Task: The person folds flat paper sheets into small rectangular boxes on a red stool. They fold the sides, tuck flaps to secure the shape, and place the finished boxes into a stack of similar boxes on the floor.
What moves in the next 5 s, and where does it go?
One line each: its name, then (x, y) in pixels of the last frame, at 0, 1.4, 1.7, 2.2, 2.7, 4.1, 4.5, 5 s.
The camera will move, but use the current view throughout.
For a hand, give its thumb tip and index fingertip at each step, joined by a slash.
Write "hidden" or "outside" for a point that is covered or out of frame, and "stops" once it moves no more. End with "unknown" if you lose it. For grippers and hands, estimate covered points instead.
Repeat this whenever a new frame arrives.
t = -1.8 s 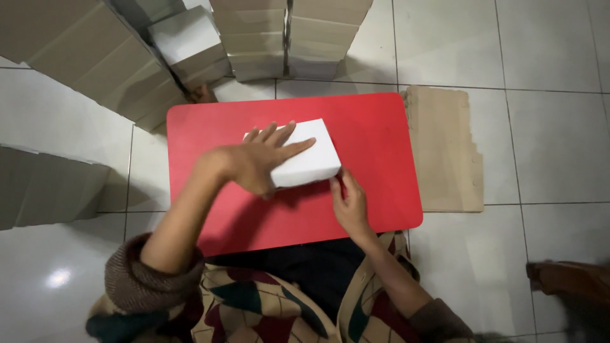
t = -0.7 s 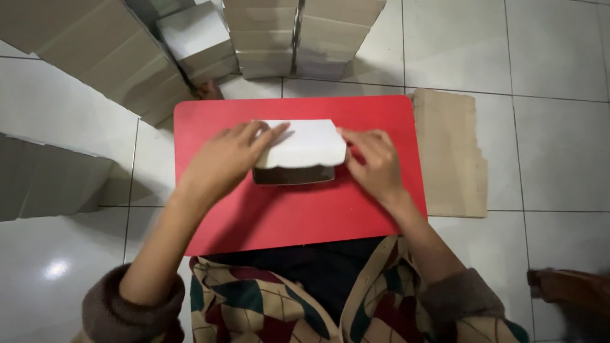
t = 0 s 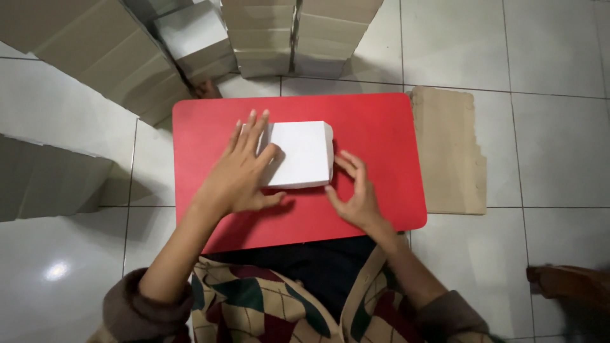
white folded paper box: (295, 154) (287, 156) (287, 159) (364, 87) outside hidden hidden hidden
brown and white die-cut paper sheet: (449, 152) (449, 152) (449, 152) (449, 152) (449, 152) (449, 152) (449, 152) (470, 156)
left hand: (282, 203)/(276, 159) (292, 185)/(258, 135) (278, 185)/(249, 157) (341, 128)/(309, 70) outside (345, 177)/(352, 159) (380, 207)/(388, 182) (445, 207)/(446, 193)
right hand: (328, 189)/(344, 153) (324, 158)/(327, 139) (328, 162)/(327, 154) (416, 109)/(413, 91) outside (429, 169)/(453, 161) (409, 213)/(420, 187) (458, 211)/(468, 200)

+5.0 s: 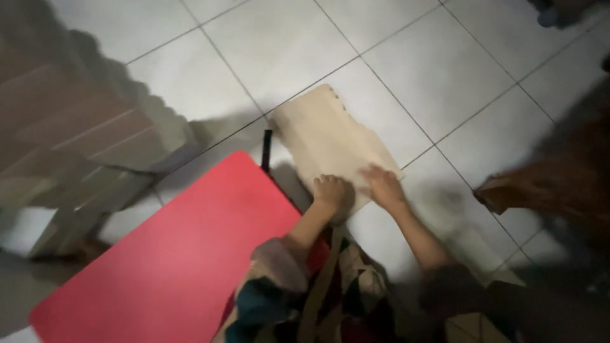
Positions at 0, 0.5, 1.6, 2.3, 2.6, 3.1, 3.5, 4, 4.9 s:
brown and white die-cut paper sheet: (329, 145) (313, 147) (195, 250) (159, 300) (177, 303) (169, 341) (177, 323) (185, 313) (187, 320)
left hand: (344, 200)/(339, 185) (349, 197)/(338, 175) (228, 316)/(228, 285) outside outside outside (168, 317)/(113, 317) (193, 310)/(162, 296) (172, 305)/(132, 300)
right hand: (363, 188)/(363, 172) (373, 171)/(383, 173) (335, 241)/(333, 237) (259, 288)/(250, 245) (291, 285)/(260, 273) (283, 274)/(280, 261) (224, 271)/(215, 240) (218, 283)/(203, 263) (197, 256)/(191, 251)

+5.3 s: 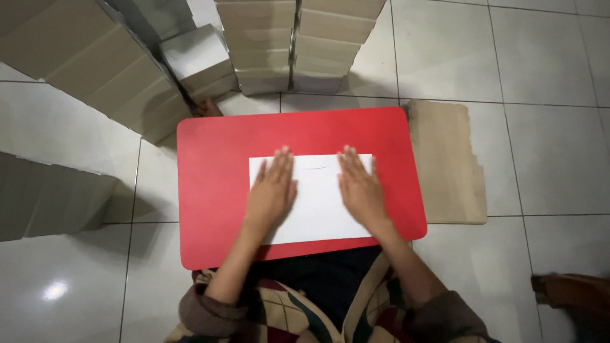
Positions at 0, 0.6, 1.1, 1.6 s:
brown and white die-cut paper sheet: (314, 198) (327, 171) (309, 204) (295, 207)
left hand: (295, 182)/(294, 156) (281, 151)/(282, 148) (355, 215)/(341, 195) (330, 203)/(329, 200)
right hand: (339, 175)/(337, 154) (381, 152)/(384, 144) (357, 200)/(360, 206) (344, 210)/(353, 211)

